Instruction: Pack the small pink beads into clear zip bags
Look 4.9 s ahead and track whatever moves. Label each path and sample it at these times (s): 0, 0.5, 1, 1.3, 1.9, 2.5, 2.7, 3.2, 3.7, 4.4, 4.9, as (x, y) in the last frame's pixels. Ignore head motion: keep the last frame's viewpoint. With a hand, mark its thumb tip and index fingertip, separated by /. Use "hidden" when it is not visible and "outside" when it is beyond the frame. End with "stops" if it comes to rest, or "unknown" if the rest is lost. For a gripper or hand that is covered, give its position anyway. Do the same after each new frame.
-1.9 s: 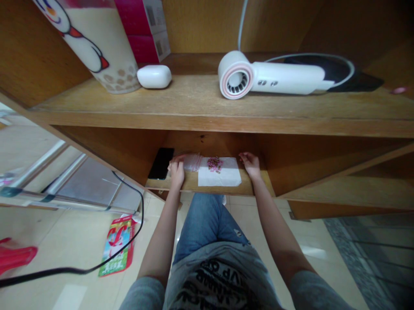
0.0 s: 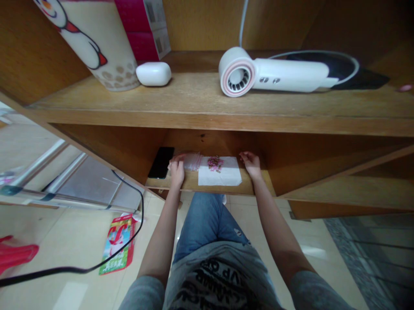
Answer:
clear zip bag: (191, 161) (191, 161) (191, 161) (191, 161) (192, 161) (192, 161) (192, 160) (203, 164) stops
left hand: (181, 161)/(187, 156) (181, 160)/(187, 156) (181, 160)/(185, 156) (185, 156)/(183, 149) (193, 170)/(198, 151) (194, 170)/(198, 153) (194, 169)/(197, 151) (210, 174)/(209, 154) stops
right hand: (241, 153)/(240, 156) (241, 154)/(240, 157) (241, 153)/(240, 156) (241, 153)/(240, 156) (241, 153)/(240, 156) (241, 153)/(240, 156) (241, 153)/(240, 156) (241, 153)/(240, 156) (234, 156)/(233, 156) (219, 159)/(218, 158) (219, 157)/(218, 158)

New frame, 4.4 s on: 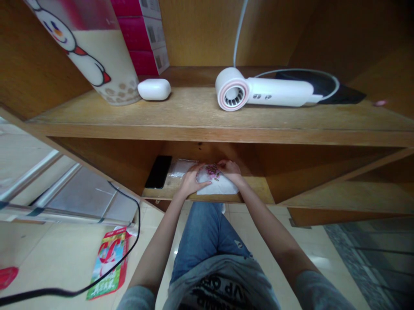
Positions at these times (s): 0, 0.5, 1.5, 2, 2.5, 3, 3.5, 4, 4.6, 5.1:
right hand: (217, 167)/(216, 166) (217, 165)/(216, 166) (216, 163)/(213, 164) (216, 164)/(213, 164) (216, 164)/(214, 164) (216, 164)/(213, 164) (216, 164)/(214, 165) (210, 172)/(207, 172) (216, 165)/(214, 165) (215, 164)/(213, 165)

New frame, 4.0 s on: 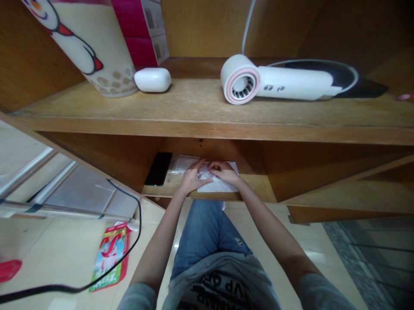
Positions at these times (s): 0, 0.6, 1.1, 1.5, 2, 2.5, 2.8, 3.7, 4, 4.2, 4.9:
right hand: (211, 170)/(209, 170) (217, 162)/(215, 162) (216, 162)/(214, 163) (211, 169)/(209, 170) (222, 170)/(221, 169) (221, 173)/(221, 173) (221, 173)/(221, 173) (219, 172)/(218, 172) (222, 173)/(222, 174) (221, 174)/(221, 175) (213, 172)/(213, 174)

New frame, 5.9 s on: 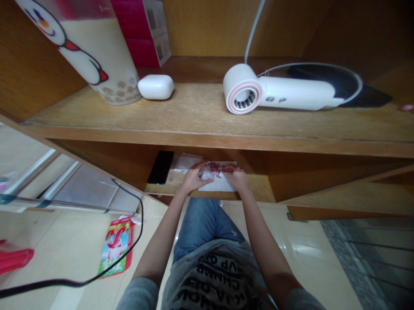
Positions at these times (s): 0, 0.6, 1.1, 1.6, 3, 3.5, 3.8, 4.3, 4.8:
clear zip bag: (205, 172) (205, 173) (204, 173) (206, 170) (220, 176) (216, 174) (217, 174) (218, 177) (218, 177)
left hand: (213, 181)/(208, 162) (213, 181)/(208, 162) (212, 180)/(208, 162) (198, 167)/(194, 161) (215, 171)/(212, 170) (212, 169)/(211, 171) (212, 169)/(212, 171) (218, 173)/(217, 172) (216, 172)/(217, 171)
right hand: (224, 171)/(224, 170) (216, 172)/(216, 172) (211, 173)/(211, 175) (214, 171)/(213, 173) (226, 169)/(225, 170) (221, 170)/(221, 169) (222, 170)/(222, 169) (220, 172)/(219, 171) (222, 171)/(219, 171)

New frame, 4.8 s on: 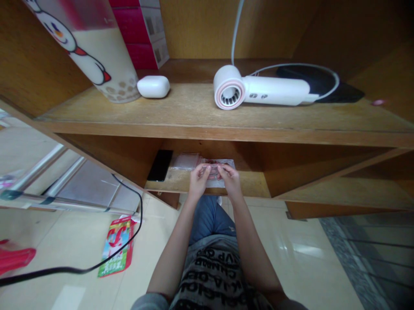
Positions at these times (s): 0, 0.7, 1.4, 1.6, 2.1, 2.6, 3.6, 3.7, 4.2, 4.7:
clear zip bag: (214, 172) (214, 172) (211, 150) (209, 150) stops
clear zip bag: (187, 161) (187, 161) (187, 161) (187, 161) (187, 161) (191, 160) (204, 171) (205, 173) stops
right hand: (218, 167)/(215, 167) (222, 167)/(216, 166) (214, 148)/(215, 149) (210, 148)/(211, 149) (238, 155)/(236, 154) (238, 156)/(236, 156) (237, 156)/(235, 157) (237, 156)/(235, 157) (226, 161)/(224, 161) (220, 165)/(219, 163)

